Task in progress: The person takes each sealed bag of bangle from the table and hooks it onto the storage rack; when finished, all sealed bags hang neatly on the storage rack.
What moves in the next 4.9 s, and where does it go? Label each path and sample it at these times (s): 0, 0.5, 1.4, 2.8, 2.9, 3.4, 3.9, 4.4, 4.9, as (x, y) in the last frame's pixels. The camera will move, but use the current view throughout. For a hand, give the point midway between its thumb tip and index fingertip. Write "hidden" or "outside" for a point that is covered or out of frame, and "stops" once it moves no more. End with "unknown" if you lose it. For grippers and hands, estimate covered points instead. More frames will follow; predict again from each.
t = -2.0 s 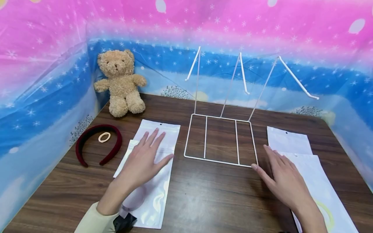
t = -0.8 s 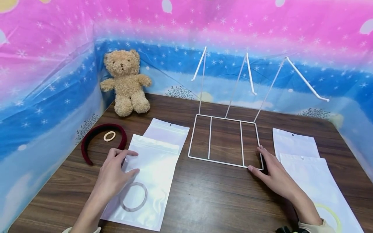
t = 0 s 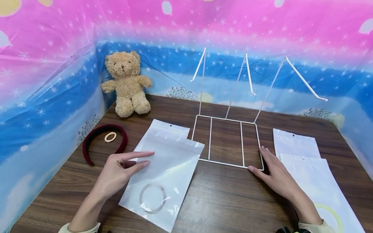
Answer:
sealed bag with gray-brown bangle: (165, 178) (179, 141) (189, 120) (203, 82) (202, 80) (207, 80) stops
sealed bag with dark purple bangle: (168, 131) (168, 131) (168, 131) (168, 131) (168, 131) (168, 131) (168, 131) (165, 153) (164, 151)
left hand: (149, 156) (158, 130) (163, 104) (180, 78) (177, 80) (160, 112) (153, 141) (153, 138) (153, 136)

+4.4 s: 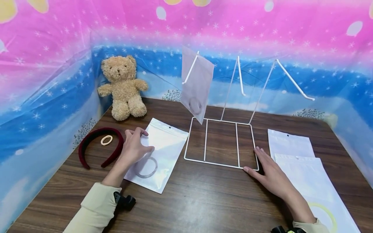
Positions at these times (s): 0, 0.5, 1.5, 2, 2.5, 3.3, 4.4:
sealed bag with dark purple bangle: (157, 154) (156, 152) (217, 142) (235, 133) (235, 129) (231, 96) (231, 89)
left hand: (148, 140) (148, 138) (189, 128) (205, 121) (207, 115) (211, 87) (202, 101)

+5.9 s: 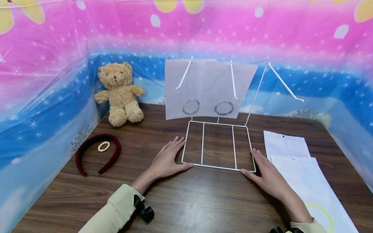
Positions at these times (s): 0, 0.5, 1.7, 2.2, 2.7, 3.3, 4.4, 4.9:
sealed bag with yellow bangle: (308, 194) (308, 194) (308, 194) (305, 192) (305, 180) (313, 158) (288, 130) (269, 105)

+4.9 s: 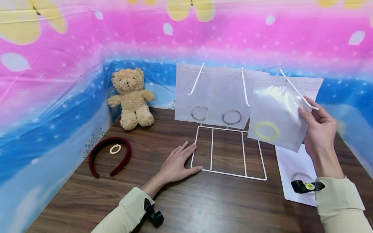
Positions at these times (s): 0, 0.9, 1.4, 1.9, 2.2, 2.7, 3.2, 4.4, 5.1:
sealed bag with yellow bangle: (282, 112) (277, 101) stops
sealed bag with pinkish-brown bangle: (300, 171) (300, 171) (300, 171) (300, 171) (300, 171) (300, 171) (305, 173) (318, 167) (283, 157)
right hand: (294, 104) (306, 125) (317, 156) (317, 164) (314, 165) (310, 165) (311, 164) (323, 158) (294, 153)

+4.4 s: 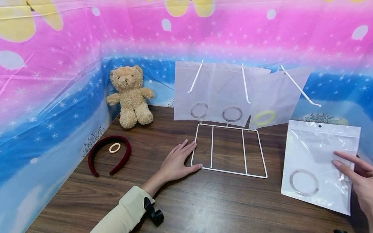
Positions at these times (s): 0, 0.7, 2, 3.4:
sealed bag with pinkish-brown bangle: (319, 165) (283, 155) (250, 140) (239, 105)
right hand: (324, 155) (295, 151) (262, 135) (247, 103)

